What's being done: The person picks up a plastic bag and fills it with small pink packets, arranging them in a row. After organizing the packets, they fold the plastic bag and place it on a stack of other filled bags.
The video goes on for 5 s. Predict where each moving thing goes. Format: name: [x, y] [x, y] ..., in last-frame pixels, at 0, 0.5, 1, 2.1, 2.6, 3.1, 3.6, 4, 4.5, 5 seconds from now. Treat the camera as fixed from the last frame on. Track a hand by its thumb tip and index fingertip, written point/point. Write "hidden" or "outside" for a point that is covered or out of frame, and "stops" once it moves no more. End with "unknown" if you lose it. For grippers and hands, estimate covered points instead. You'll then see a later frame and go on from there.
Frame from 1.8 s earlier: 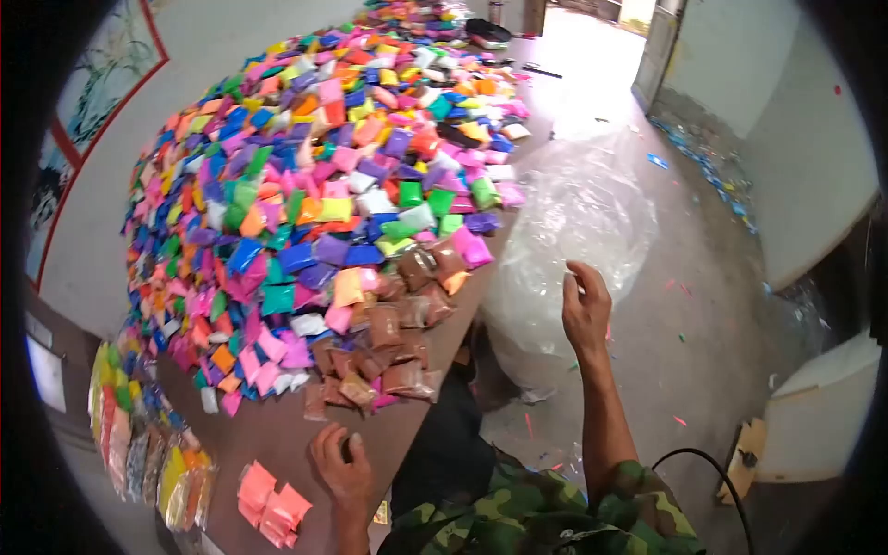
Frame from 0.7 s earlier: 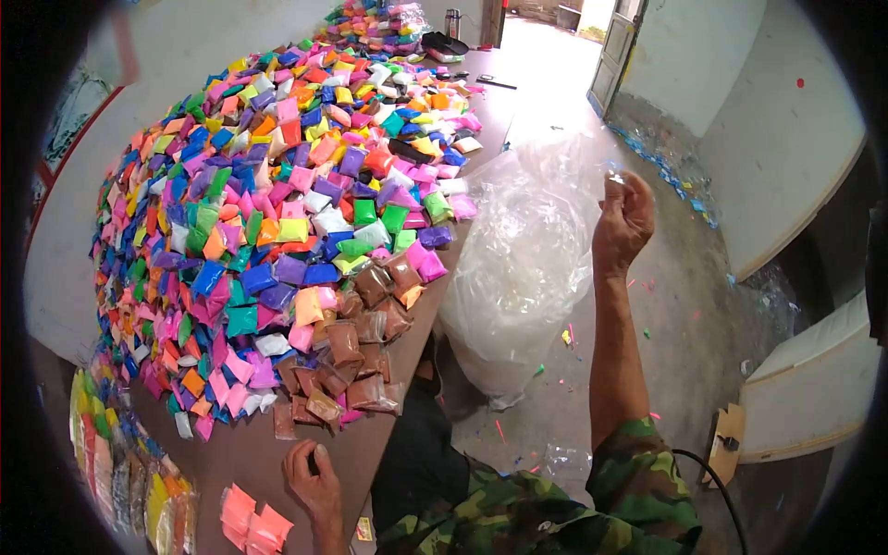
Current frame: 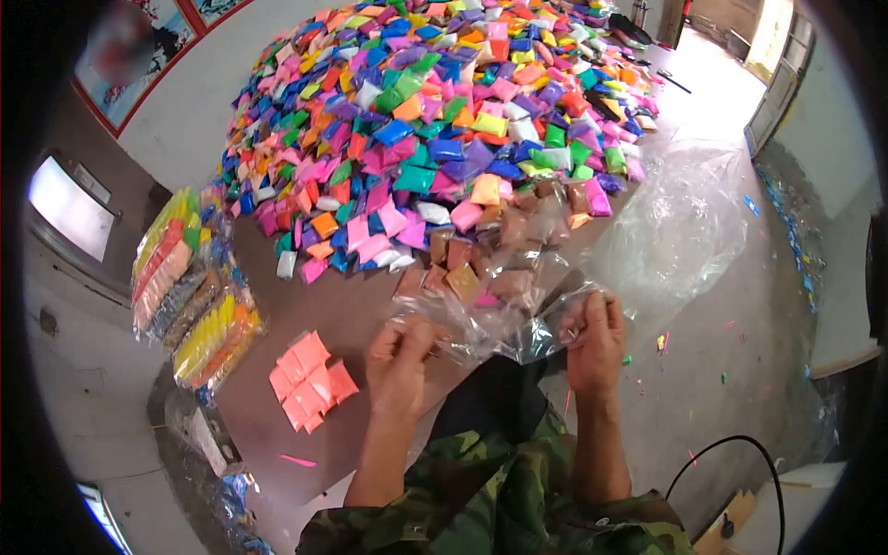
clear plastic bag: [506, 298] [475, 332] [492, 350] [548, 361] [608, 359] [638, 374] [629, 375] [647, 350] [656, 346] [635, 349]
left hand: [422, 328]/[426, 327] [394, 398]/[376, 386] [523, 443]/[513, 432] [478, 389]/[476, 381] [538, 397]/[541, 384] [580, 427]/[589, 407] [559, 395]/[567, 375] [571, 413]/[582, 402] [580, 422]/[589, 400] [568, 405]/[565, 383]
right hand: [597, 293]/[589, 295] [582, 313]/[573, 296] [547, 387]/[517, 342] [589, 366]/[591, 334] [605, 393]/[603, 375] [595, 382]/[579, 365] [587, 386]/[569, 369] [616, 377]/[610, 341] [643, 373]/[625, 345] [624, 381]/[603, 354]

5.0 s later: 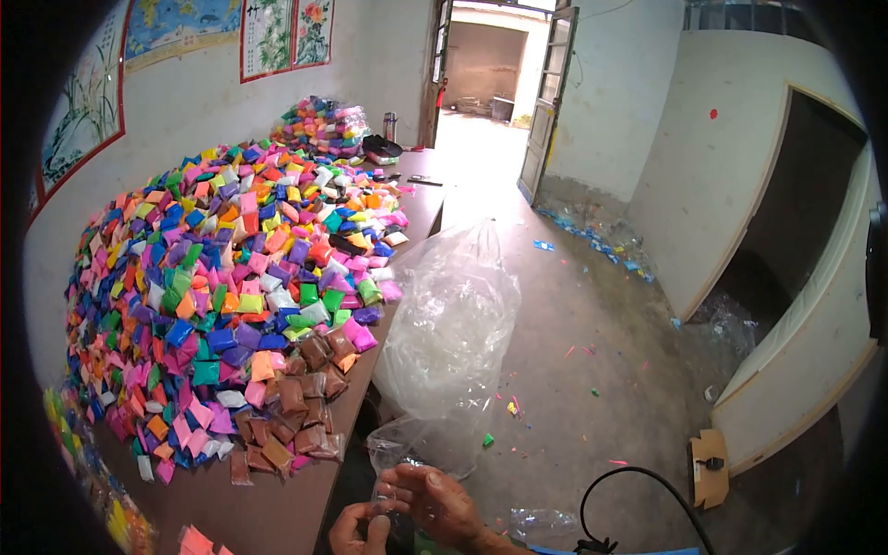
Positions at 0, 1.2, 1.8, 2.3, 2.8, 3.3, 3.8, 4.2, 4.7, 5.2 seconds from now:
clear plastic bag: [423, 451] [420, 461] [418, 460] [404, 468] [406, 482] [420, 499] [426, 507] [414, 518] [400, 527] [385, 529]
left hand: [384, 518]/[379, 502] [379, 516]/[372, 502] [380, 523]/[372, 524] [390, 522]/[367, 499] [390, 522]/[379, 520] [398, 539]/[389, 536] [400, 542]/[391, 541] [398, 538]/[365, 510] [384, 499]/[375, 490] [373, 498]/[363, 491]
right hand: [432, 478]/[400, 467] [421, 495]/[388, 492] [430, 491]/[417, 483] [414, 502]/[397, 491] [421, 520]/[399, 505] [448, 509]/[434, 492] [458, 500]/[451, 495] [441, 488]/[424, 463] [422, 496]/[404, 488] [404, 503]/[387, 483]

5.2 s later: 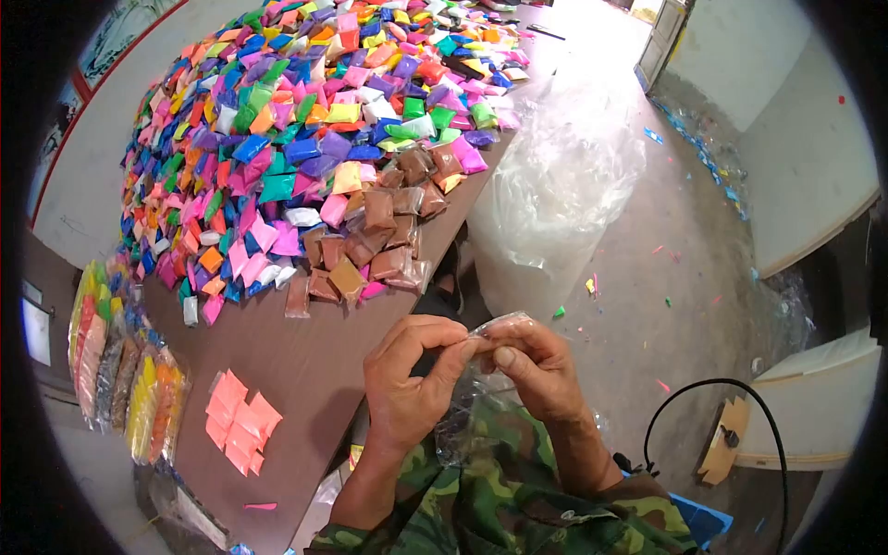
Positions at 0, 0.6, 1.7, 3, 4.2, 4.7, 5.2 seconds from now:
clear plastic bag: [469, 391] [443, 371] [405, 342] [423, 335] [412, 334] [419, 352] [398, 357]
left hand: [469, 344]/[457, 333] [412, 286]/[398, 294] [368, 388]/[366, 387] [377, 405]/[379, 390] [379, 404]/[386, 415] [380, 426]/[382, 437] [330, 412]/[325, 400]
right hand: [501, 357]/[487, 327] [472, 402]/[444, 402] [477, 363]/[477, 344] [451, 371]/[452, 366] [448, 359]/[450, 354] [459, 317]/[455, 317] [439, 323]/[430, 317]

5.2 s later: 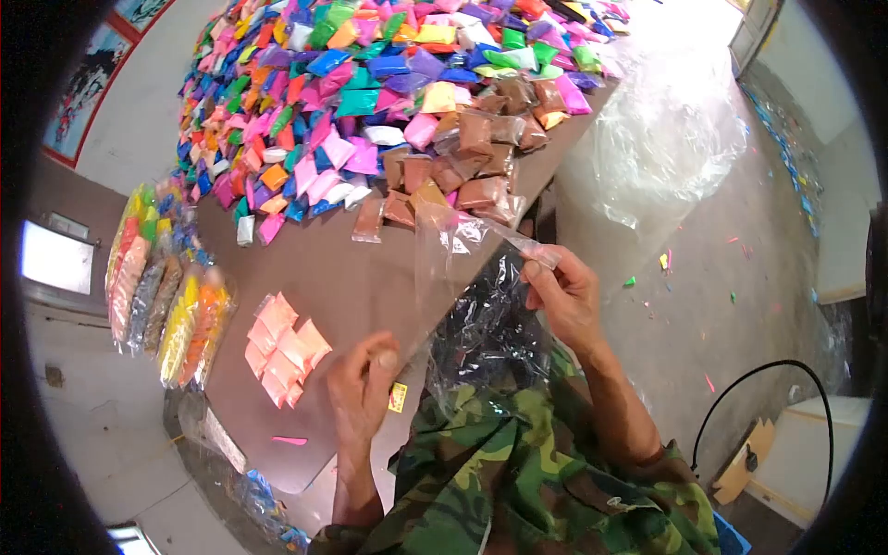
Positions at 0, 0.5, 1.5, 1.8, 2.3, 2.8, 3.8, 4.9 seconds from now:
clear plastic bag: [479, 298] [436, 301] [439, 309] [441, 313] [412, 301] [390, 296] [378, 277] [379, 282]
left hand: [390, 352]/[385, 336] [378, 317]/[331, 272] [423, 282]/[420, 245] [423, 311]/[428, 287] [411, 345]/[407, 335] [366, 317]/[365, 304] [415, 361]/[424, 343] [431, 353]/[436, 340]
right hand: [531, 266]/[522, 258] [475, 258]/[470, 243] [467, 281]/[462, 269] [463, 271]/[465, 262] [422, 244]/[419, 232] [492, 241]/[489, 222] [441, 361]/[432, 329] [455, 345]/[441, 315]

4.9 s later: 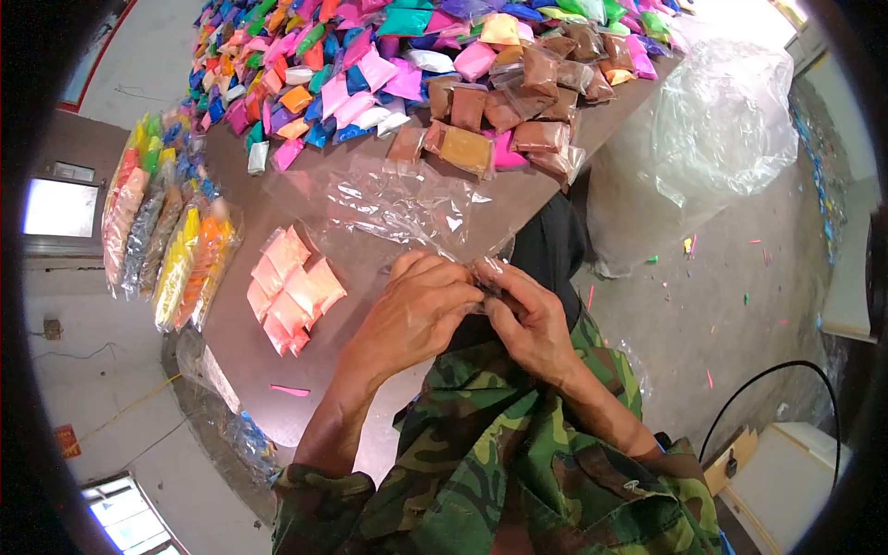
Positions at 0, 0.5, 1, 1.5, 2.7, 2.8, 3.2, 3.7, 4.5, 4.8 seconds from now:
clear plastic bag: [413, 222] [414, 208] [408, 205] [415, 209] [400, 214] [399, 209] [406, 210] [420, 196] [431, 197] [418, 198]
bunch of pink packets: [319, 287] [319, 287] [319, 287] [319, 287] [332, 289] [332, 290] [341, 303] [443, 247] stops
left hand: [467, 310]/[475, 296] [465, 296]/[470, 279] [429, 288]/[441, 262] [410, 286]/[416, 262] [318, 295]/[308, 274] [321, 293]/[311, 272] [335, 312]/[321, 285] [447, 254]/[429, 221] [455, 250]/[440, 226] [461, 256]/[444, 230]
right hand: [493, 303]/[482, 267] [493, 289]/[484, 256] [500, 285]/[488, 257] [503, 281]/[491, 258] [502, 283]/[491, 259] [502, 283]/[492, 260] [500, 286]/[489, 261] [494, 283]/[486, 260] [465, 304]/[490, 238] [471, 279]/[477, 252]

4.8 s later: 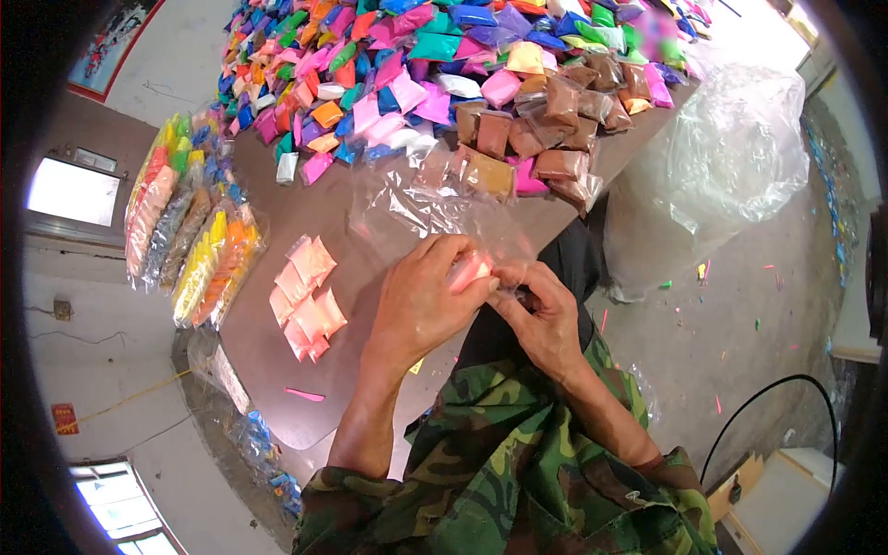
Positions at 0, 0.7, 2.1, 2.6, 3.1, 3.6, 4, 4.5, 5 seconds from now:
bunch of pink packets: [322, 314] [322, 314] [322, 314] [322, 314] [311, 316] [313, 312] [319, 327] [354, 291] [434, 252]
left hand: [483, 276]/[467, 251] [485, 280]/[462, 246] [488, 279]/[468, 262] [324, 299]/[317, 289] [319, 327]/[303, 304] [335, 326]/[318, 291] [335, 342]/[317, 310] [385, 301]/[350, 275] [449, 265]/[419, 217]

